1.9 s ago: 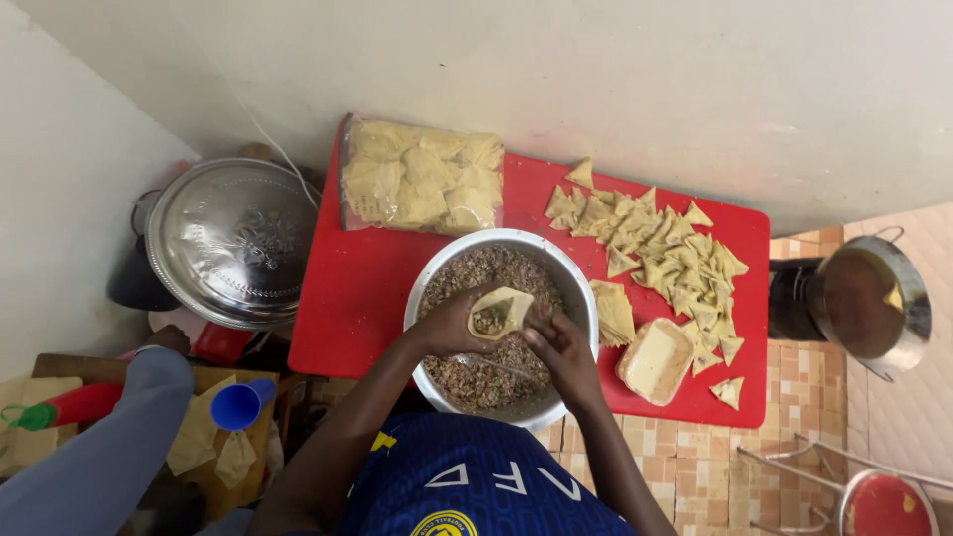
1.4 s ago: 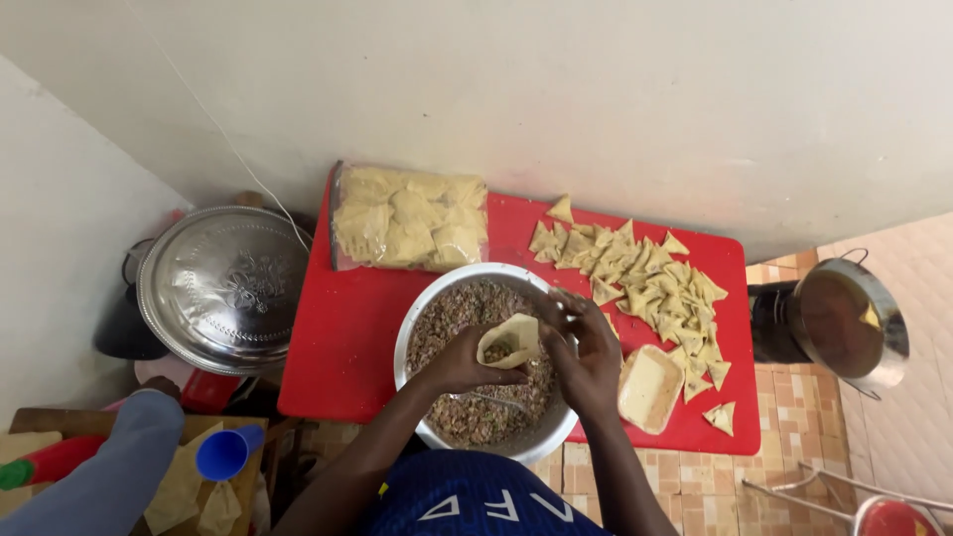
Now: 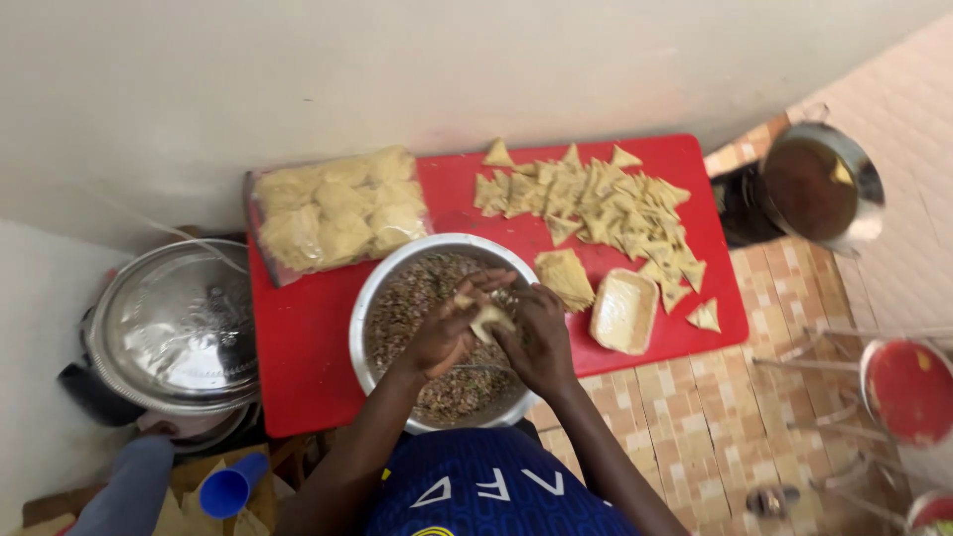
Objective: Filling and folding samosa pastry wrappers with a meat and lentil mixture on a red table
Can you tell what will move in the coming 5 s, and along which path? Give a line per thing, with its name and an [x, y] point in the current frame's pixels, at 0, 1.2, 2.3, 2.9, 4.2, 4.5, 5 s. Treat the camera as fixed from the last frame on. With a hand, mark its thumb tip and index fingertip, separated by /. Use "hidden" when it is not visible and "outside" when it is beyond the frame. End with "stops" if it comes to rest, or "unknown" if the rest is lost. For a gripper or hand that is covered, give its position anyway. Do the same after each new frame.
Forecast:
samosa pastry wrapper: [488, 317] [542, 311] [569, 300] hidden hidden hidden hidden
samosa pastry wrapper: hidden hidden hidden hidden [537, 289] [495, 290] [478, 295]
left hand: [490, 292]/[506, 271] [546, 319]/[545, 289] [571, 290]/[561, 269] [588, 210]/[577, 191] [502, 295]/[494, 284] [491, 302]/[487, 291] [459, 314]/[448, 297]
right hand: [490, 324]/[514, 323] [623, 310]/[642, 311] [563, 319]/[588, 297] [606, 304]/[609, 293] [546, 289]/[552, 273] [498, 305]/[509, 275] [498, 300]/[510, 285]

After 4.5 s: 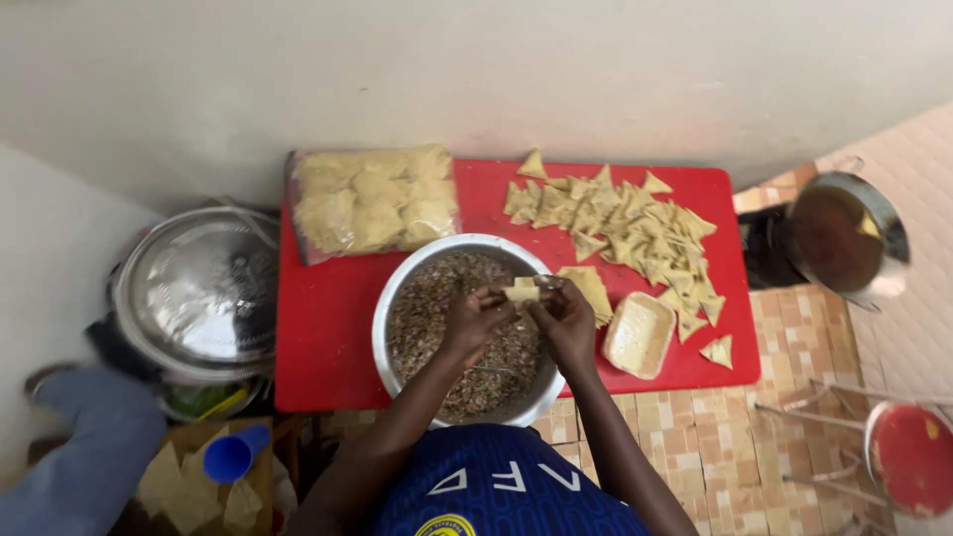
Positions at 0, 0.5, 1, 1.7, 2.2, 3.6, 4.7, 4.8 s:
metal spoon: [497, 372] [497, 372] [497, 372] [466, 366] hidden hidden hidden hidden
samosa pastry wrapper: [521, 292] [504, 295] [484, 295] [458, 304] [433, 301] [476, 322] stops
left hand: [515, 303]/[512, 292] [483, 311]/[473, 294] [485, 300]/[468, 260] [456, 346]/[451, 302] [435, 339]/[429, 299] [485, 362]/[485, 321] [487, 372]/[503, 331] [497, 326]/[519, 311]
right hand: [524, 306]/[538, 278] [523, 302]/[538, 288] [496, 291]/[503, 291] [490, 369]/[490, 364] [489, 369]/[488, 367] [486, 296]/[502, 283] [500, 332]/[496, 336] [497, 341]/[507, 333]

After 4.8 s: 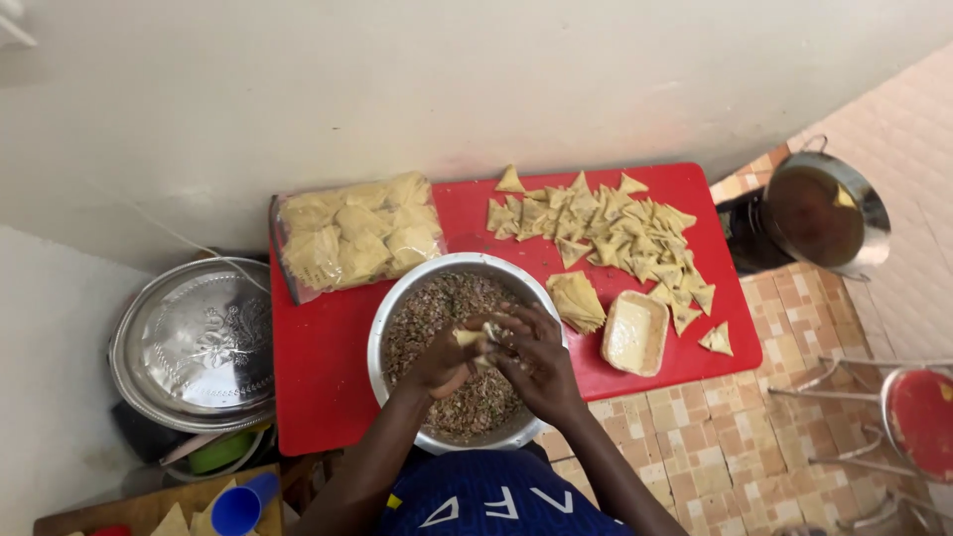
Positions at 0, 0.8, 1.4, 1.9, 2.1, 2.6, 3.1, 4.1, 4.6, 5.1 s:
samosa pastry wrapper: [472, 338] [540, 322] [544, 340] [543, 331] [518, 312] [621, 324] hidden hidden hidden hidden
left hand: [489, 340]/[511, 322] [538, 320]/[538, 306] [543, 339]/[545, 314] [545, 335]/[545, 318] [519, 304]/[520, 294] [622, 322]/[611, 317] [720, 209]/[705, 214] [484, 329]/[485, 327] [514, 326]/[522, 324] [517, 335]/[522, 331]
right hand: [491, 355]/[501, 345] [613, 367]/[622, 350] [642, 325]/[664, 330] [528, 371]/[547, 339] [530, 351]/[548, 357] [637, 344]/[652, 320] [718, 350]/[719, 341] [588, 319]/[578, 294] [591, 315]/[581, 284] [592, 302]/[592, 290]

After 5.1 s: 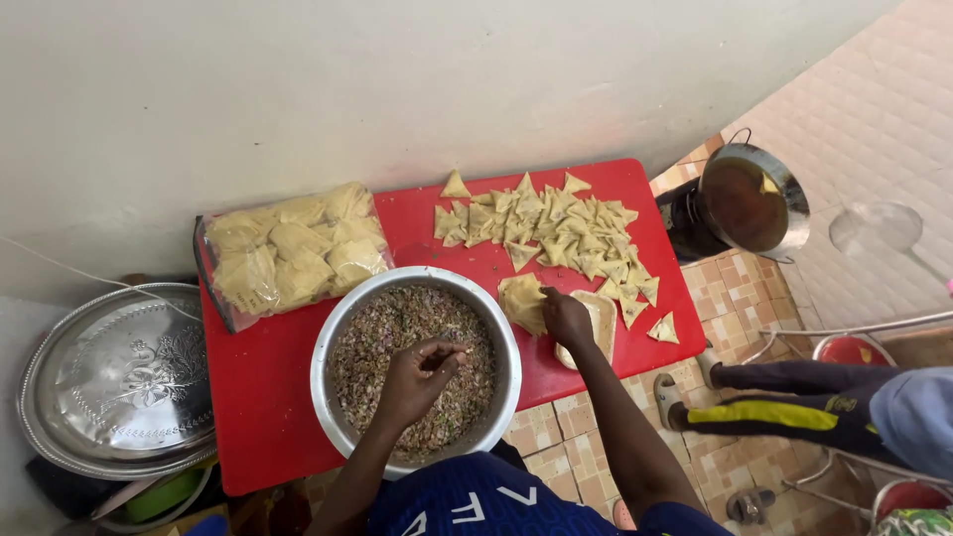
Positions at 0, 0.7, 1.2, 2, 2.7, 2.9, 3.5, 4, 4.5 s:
samosa pastry wrapper: [523, 299] [472, 300] [438, 307] [423, 334] [431, 359] [425, 357] [370, 354] [346, 361] [393, 358]
left hand: [461, 354]/[467, 349] [476, 325]/[474, 297] [429, 321]/[415, 310] [425, 328]/[415, 333] [447, 428]/[437, 323] [453, 394]/[439, 314] [387, 396]/[372, 334] [366, 401]/[344, 328] [400, 391]/[390, 336]
right hand: [543, 306]/[542, 293] [505, 287]/[501, 269] [450, 306]/[458, 289] [435, 322]/[429, 310] [433, 315]/[435, 303] [430, 317]/[430, 305] [402, 384]/[419, 354] [445, 417]/[438, 415] [442, 368]/[444, 370]

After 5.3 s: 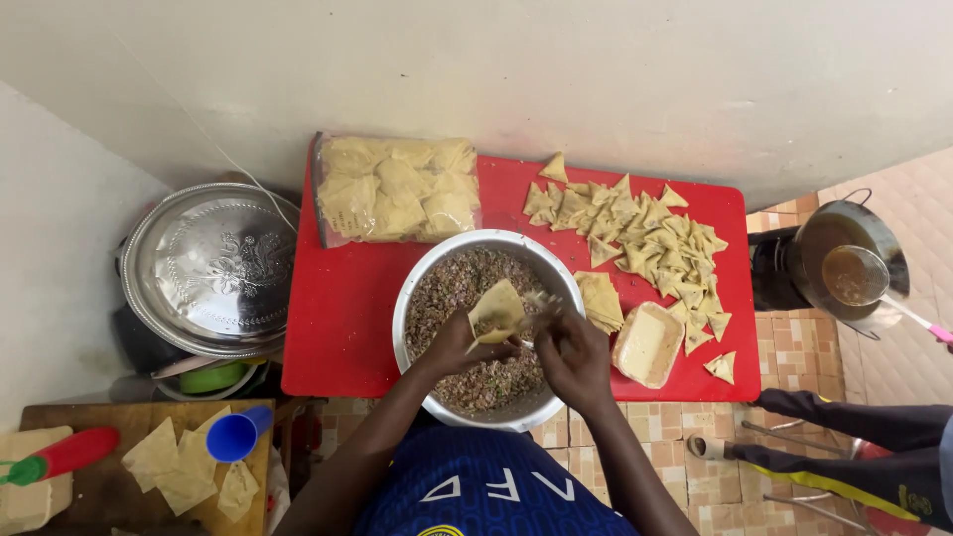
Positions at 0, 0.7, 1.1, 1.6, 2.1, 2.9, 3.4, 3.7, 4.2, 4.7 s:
samosa pastry wrapper: [496, 311] [505, 320] [514, 319] [555, 317] [584, 310] [569, 302] [600, 313] [658, 331] hidden hidden
left hand: [518, 353]/[511, 337] [512, 338]/[515, 331] [532, 338]/[552, 320] [557, 309]/[553, 306] [592, 318]/[590, 300] [561, 317]/[563, 297] [606, 337]/[598, 271] [659, 333]/[657, 321] [700, 315]/[712, 297] [613, 259]/[611, 249]
right hand: [542, 327]/[544, 333] [517, 328]/[532, 311] [524, 340]/[530, 336] [623, 342]/[630, 330] [614, 360]/[624, 354] [558, 329]/[579, 309] [599, 329]/[629, 304] [669, 361]/[692, 343] [739, 390]/[745, 384] [613, 317]/[613, 298]

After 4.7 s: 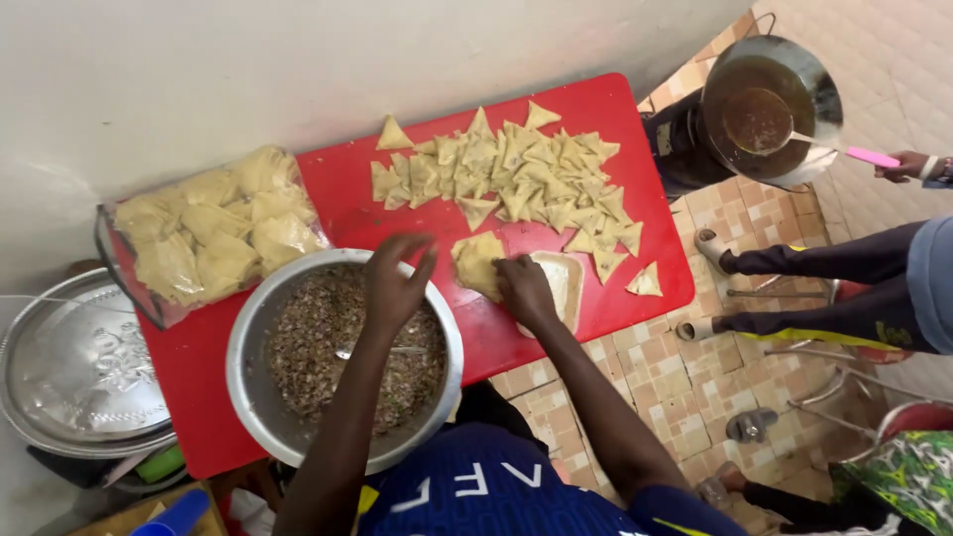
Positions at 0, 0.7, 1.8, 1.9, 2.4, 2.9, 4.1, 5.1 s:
samosa pastry wrapper: hidden [467, 264] [348, 329] [336, 333] [319, 340] [299, 366] [271, 371] [286, 387]
left hand: [436, 249]/[434, 236] [352, 341]/[358, 333] [334, 342]/[333, 317] [322, 343]/[320, 323] [311, 357]/[284, 337] [312, 358]/[254, 327] [284, 408]/[252, 352] [299, 415]/[282, 368]
right hand: [501, 283]/[495, 263] [493, 276]/[482, 258] [341, 338]/[346, 305] [336, 336]/[344, 307] [325, 342]/[338, 319] [300, 367]/[300, 355] [395, 382]/[399, 379] [374, 357]/[370, 354]

